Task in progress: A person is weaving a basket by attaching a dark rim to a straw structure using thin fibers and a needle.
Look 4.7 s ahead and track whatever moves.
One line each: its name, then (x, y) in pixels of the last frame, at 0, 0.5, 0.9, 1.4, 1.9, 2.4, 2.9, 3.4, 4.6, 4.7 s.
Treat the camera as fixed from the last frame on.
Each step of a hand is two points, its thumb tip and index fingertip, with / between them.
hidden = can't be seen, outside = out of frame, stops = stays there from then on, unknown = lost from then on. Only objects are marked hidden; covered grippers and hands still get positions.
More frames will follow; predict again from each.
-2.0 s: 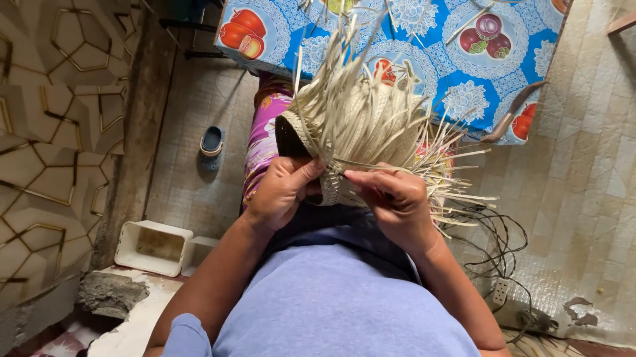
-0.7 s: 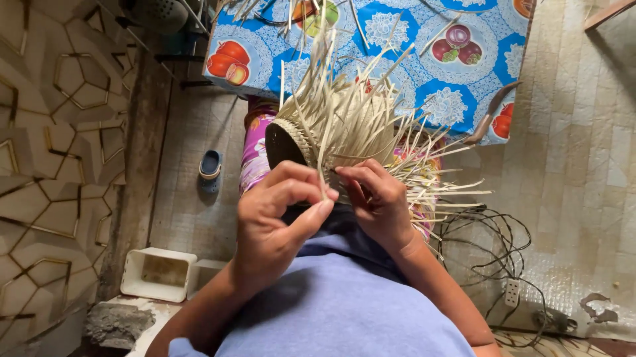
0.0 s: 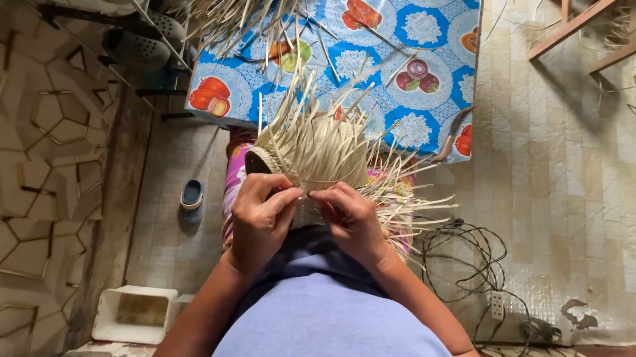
needle with wooden handle: hidden (314, 199) (315, 200) (316, 201) (318, 202) hidden hidden hidden (328, 201) (330, 202)
left hand: (299, 191)/(299, 189) (315, 270)/(308, 285) (316, 224)/(301, 248) (311, 219)/(291, 239) (303, 218)/(295, 232) (326, 219)/(314, 207) (312, 207)/(309, 206) (310, 210)/(309, 210) (298, 194)/(300, 196) (295, 194)/(296, 194)
right hand: (320, 203)/(312, 198) (321, 203)/(313, 196) (325, 210)/(318, 194) (328, 210)/(321, 200) (327, 205)/(321, 205) (322, 210)/(318, 210) (326, 205)/(321, 207) (326, 208)/(321, 209) (332, 211)/(327, 200) (330, 206)/(325, 197)

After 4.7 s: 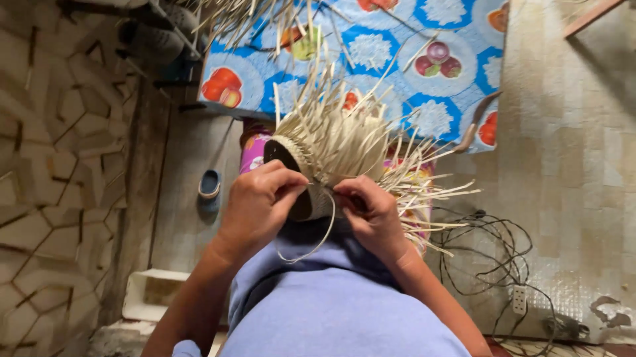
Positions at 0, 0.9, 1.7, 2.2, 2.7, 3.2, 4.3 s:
woven straw basket: (330, 154) (322, 156) (327, 156) (328, 159) (324, 157) (321, 155) (306, 151)
needle with wooden handle: (340, 195) (325, 192) (330, 194) (331, 194) (324, 192) hidden hidden
left hand: (303, 188)/(305, 188) (301, 186)/(302, 185) (307, 183)/(307, 183) (287, 165)/(291, 172) (317, 173)/(313, 194) (296, 174)/(298, 176) (283, 169)/(277, 179)
right hand: (340, 200)/(335, 191) (328, 198)/(323, 193) (334, 201)/(329, 196) (340, 203)/(330, 195) (334, 209)/(326, 191) (366, 220)/(342, 198) (493, 258)/(497, 232)

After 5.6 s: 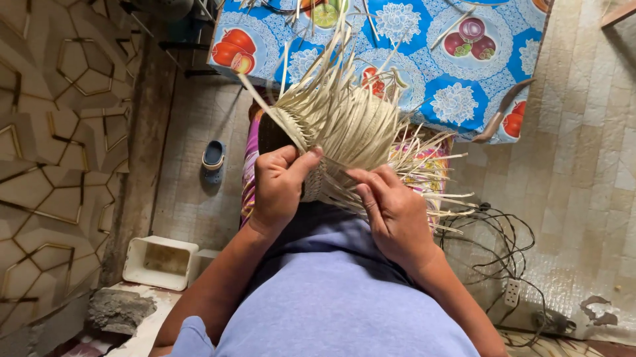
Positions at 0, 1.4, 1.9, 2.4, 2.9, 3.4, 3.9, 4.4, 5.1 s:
needle with wooden handle: (348, 174) (336, 182) (333, 177) (330, 174) (332, 175) (333, 177) (333, 177) (336, 180) hidden
left hand: (318, 150)/(313, 173) (319, 159)/(321, 175) (310, 152)/(296, 137) (299, 203)/(296, 218) (325, 194)/(317, 199) (301, 169)/(299, 170) (301, 166)/(304, 168) (314, 170)/(312, 170) (338, 190)/(327, 171)
right hand: (363, 185)/(350, 175) (342, 190)/(334, 181) (340, 181)/(332, 177) (336, 179)/(330, 175) (331, 185)/(327, 189) (337, 182)/(332, 180) (334, 181)/(330, 177) (338, 182)/(331, 178) (347, 187)/(335, 174)

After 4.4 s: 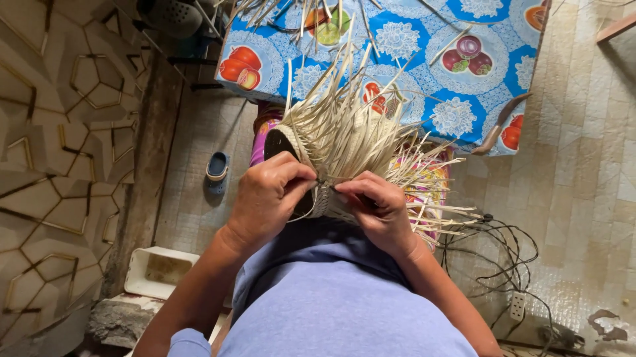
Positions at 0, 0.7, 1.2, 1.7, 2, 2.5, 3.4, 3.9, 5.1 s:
woven straw basket: (336, 151) (335, 148) (340, 146) (339, 143) (329, 147) (323, 144) (318, 154) (311, 152) (321, 157)
needle with wooden handle: (338, 190) hidden hidden hidden (341, 187) (432, 252) (324, 206) (330, 185) (318, 195)
left hand: (316, 181)/(314, 181) (339, 201)/(329, 182) (331, 180)/(327, 186) (333, 178)/(326, 179) (330, 173)/(321, 180) (303, 164)/(293, 181) (314, 177)/(300, 172) (279, 155)/(283, 187) (305, 173)/(310, 184)
right hand: (339, 193)/(333, 189) (349, 197)/(337, 185) (363, 209)/(338, 182) (373, 209)/(349, 180) (365, 208)/(341, 184) (413, 247)/(389, 221) (339, 220)/(323, 206) (353, 201)/(328, 185) (324, 203)/(314, 195)

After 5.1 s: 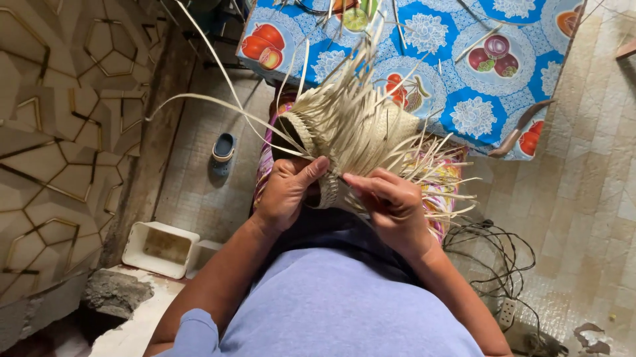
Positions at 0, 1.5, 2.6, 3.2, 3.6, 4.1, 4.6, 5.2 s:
woven straw basket: (348, 142) (361, 127) (363, 127) (364, 129) (369, 130) (365, 131) (358, 129) (359, 129)
needle with wooden handle: (344, 179) (360, 160) (368, 163) (367, 162) (362, 163) (366, 164) (365, 167) (368, 169)
left hand: (328, 157)/(332, 169) (276, 202)/(278, 195) (285, 185)/(273, 200) (290, 185)/(277, 201) (356, 143)/(337, 143) (328, 147)/(332, 146) (330, 157)/(334, 152) (331, 154)/(336, 148)
right hand: (349, 188)/(341, 179) (366, 166)/(356, 155) (356, 171)/(361, 153) (367, 166)/(363, 157) (357, 165)/(354, 167) (366, 172)/(363, 163) (361, 166)/(354, 163) (362, 166)/(356, 163)

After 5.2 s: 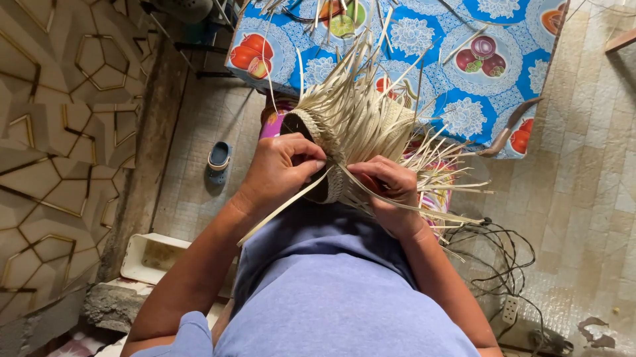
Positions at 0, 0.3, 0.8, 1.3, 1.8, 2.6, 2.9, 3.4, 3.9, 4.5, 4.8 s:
woven straw basket: (348, 136) (349, 136) (349, 138) (353, 139) (351, 142) (357, 146) (357, 150) (350, 138) (349, 140) (348, 152) (349, 151)
needle with wooden handle: (358, 176) (359, 174) (361, 175) (361, 176) (356, 177) (462, 263) (480, 273) (521, 310) (435, 235) (450, 249) (448, 249)
left hand: (321, 162)/(325, 156) (325, 166)/(330, 158) (330, 165)/(333, 160) (328, 166)/(331, 156) (359, 187)/(348, 180) (347, 176)/(338, 189) (346, 177)/(333, 189) (327, 153)/(330, 155) (342, 167)/(332, 171) (320, 162)/(312, 196) (324, 166)/(313, 202)
right hand: (352, 172)/(346, 170) (353, 170)/(347, 167) (355, 173)/(347, 172) (370, 185)/(352, 168) (368, 186)/(348, 169) (449, 257)/(424, 226) (478, 280)/(465, 254) (574, 289)/(599, 275) (363, 210)/(344, 188) (370, 200)/(350, 184) (367, 204)/(348, 190)

